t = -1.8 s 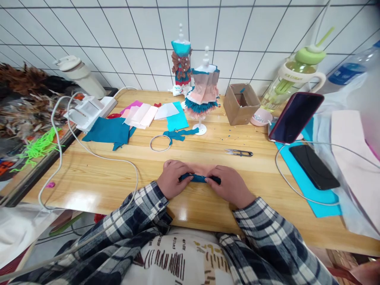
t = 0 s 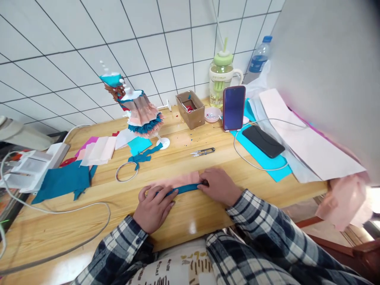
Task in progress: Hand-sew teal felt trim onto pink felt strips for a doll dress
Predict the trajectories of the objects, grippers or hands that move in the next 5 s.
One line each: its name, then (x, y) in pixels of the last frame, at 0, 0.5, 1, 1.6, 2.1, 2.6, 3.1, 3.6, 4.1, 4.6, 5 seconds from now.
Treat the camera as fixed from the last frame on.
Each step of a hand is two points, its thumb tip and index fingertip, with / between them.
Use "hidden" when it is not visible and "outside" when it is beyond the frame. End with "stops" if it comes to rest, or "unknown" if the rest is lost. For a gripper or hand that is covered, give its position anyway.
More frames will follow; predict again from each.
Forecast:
pink strip with teal trim: (177, 184) (178, 184) (167, 183) (167, 183) (146, 193) stops
thin white tape roll: (126, 171) (126, 171) (126, 171) (117, 165) (127, 163) (136, 165) (149, 168) (151, 170) (148, 171) (131, 171) (116, 170)
left hand: (171, 201)/(178, 192) (172, 201)/(178, 193) (148, 178)/(151, 177) (114, 166)/(119, 166) (135, 167)/(135, 157) (145, 176)/(146, 160) (158, 179)/(165, 168) (160, 182)/(167, 175) (154, 180)/(161, 177) (127, 175)/(133, 180) (125, 168)/(128, 160)
right hand: (199, 186)/(202, 185) (200, 205)/(191, 187) (179, 165)/(178, 166) (181, 174)/(181, 174) (168, 178)/(166, 173) (163, 173)/(158, 168) (159, 177)/(154, 165) (160, 178)/(157, 169) (164, 173)/(163, 174) (165, 177)/(163, 181) (164, 175)/(164, 178)

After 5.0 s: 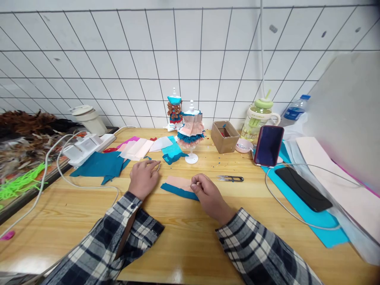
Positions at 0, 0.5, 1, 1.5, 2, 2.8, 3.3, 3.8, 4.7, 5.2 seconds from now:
small piece of white tape: (194, 185) (190, 187) (191, 175) (194, 181) (193, 180) (184, 187) (184, 185) (188, 186) (196, 183) (208, 173)
left hand: (157, 168)/(160, 162) (189, 187)/(188, 191) (173, 177)/(193, 177) (190, 200)/(197, 183) (183, 199)/(195, 183) (183, 188)/(187, 189) (181, 186)/(187, 187) (189, 190)/(192, 188) (188, 190)/(191, 191) (187, 192)/(191, 193)
right hand: (194, 185)/(193, 187) (192, 187)/(191, 189) (194, 186)/(191, 185) (198, 180)/(196, 183) (197, 184)/(194, 183) (188, 191)/(182, 189) (188, 191)/(182, 187) (191, 189)/(188, 188) (197, 181)/(200, 182) (207, 172)/(206, 171)

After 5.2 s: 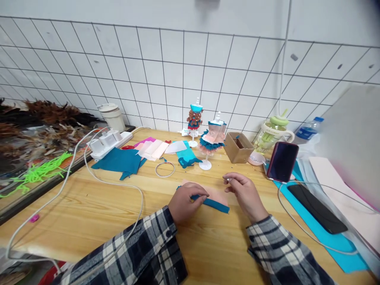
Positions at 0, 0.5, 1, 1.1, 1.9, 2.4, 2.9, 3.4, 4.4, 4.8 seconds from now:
right hand: (228, 178)/(225, 178) (248, 145)/(243, 140) (231, 181)/(228, 180) (221, 189)/(220, 190) (212, 196)/(211, 197) (228, 194)/(224, 197) (237, 199)/(232, 200) (232, 207)/(226, 207) (232, 212)/(226, 213) (235, 215)/(225, 210)

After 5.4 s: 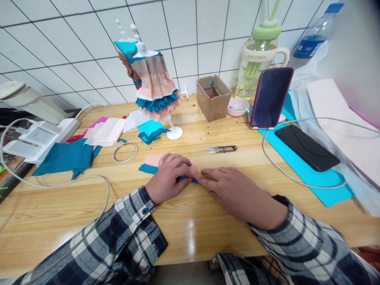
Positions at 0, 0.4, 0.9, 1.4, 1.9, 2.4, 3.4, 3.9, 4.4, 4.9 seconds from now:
left hand: (190, 178)/(194, 178) (190, 178)/(193, 178) (190, 178)/(194, 177) (190, 176)/(194, 162) (189, 173)/(190, 158) (190, 183)/(193, 166) (193, 181)/(194, 176) (193, 180)/(195, 176) stops
right hand: (212, 189)/(197, 180) (211, 190)/(198, 180) (196, 186)/(196, 177) (199, 177)/(202, 178) (204, 173)/(197, 171) (200, 181)/(199, 181) (200, 182)/(200, 177) (201, 179)/(202, 180) (199, 180)/(199, 180) (202, 180)/(203, 182)

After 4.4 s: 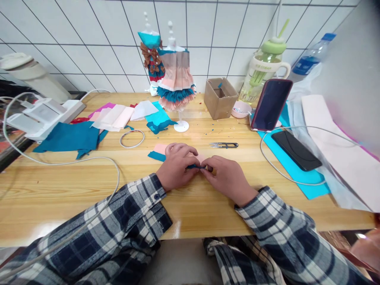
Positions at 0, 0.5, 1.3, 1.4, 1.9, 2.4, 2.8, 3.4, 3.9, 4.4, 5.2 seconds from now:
pink strip with teal trim: (178, 157) (178, 158) (178, 158) (178, 158) (179, 156) (180, 158) (181, 157) (181, 158) (184, 160) (192, 160) (190, 177)
left hand: (199, 168)/(199, 166) (200, 171)/(202, 166) (199, 169)/(201, 165) (198, 168)/(200, 164) (198, 173)/(197, 172) (200, 175)/(203, 167) (200, 174)/(203, 167) (199, 175)/(203, 167) (193, 171)/(200, 159) (174, 162)/(176, 160) (184, 169)/(184, 150)
right hand: (204, 169)/(202, 170) (205, 170)/(206, 171) (206, 169)/(206, 170) (206, 169)/(206, 170) (207, 165)/(208, 165) (210, 162)/(210, 162) (213, 158)/(212, 154) (220, 170)/(208, 160) (205, 164)/(201, 162) (218, 159)/(213, 161) (215, 164)/(212, 167)

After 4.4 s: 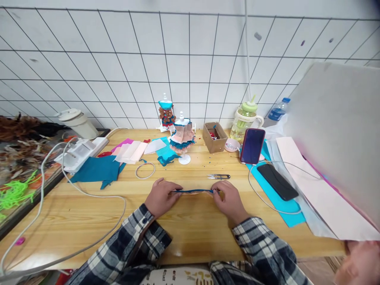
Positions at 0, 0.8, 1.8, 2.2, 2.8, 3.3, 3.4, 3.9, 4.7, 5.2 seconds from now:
pink strip with teal trim: (195, 191) (193, 205) (190, 208) (191, 207) (193, 207) (192, 211) (191, 213) (196, 190) (186, 197) (186, 197)
left hand: (181, 193)/(182, 190) (189, 198)/(189, 182) (189, 226)/(192, 199) (169, 206)/(171, 189) (170, 206)/(173, 191) (169, 210)/(170, 204) (168, 212)/(173, 202) (179, 192)/(182, 189) (169, 212)/(182, 205) (173, 229)/(180, 204)
right hand: (215, 191)/(211, 193) (213, 194)/(211, 197) (200, 226)/(193, 201) (209, 207)/(205, 191) (214, 201)/(211, 196) (215, 204)/(211, 196) (215, 206)/(212, 202) (217, 191)/(213, 188) (196, 219)/(190, 196) (199, 223)/(194, 199)

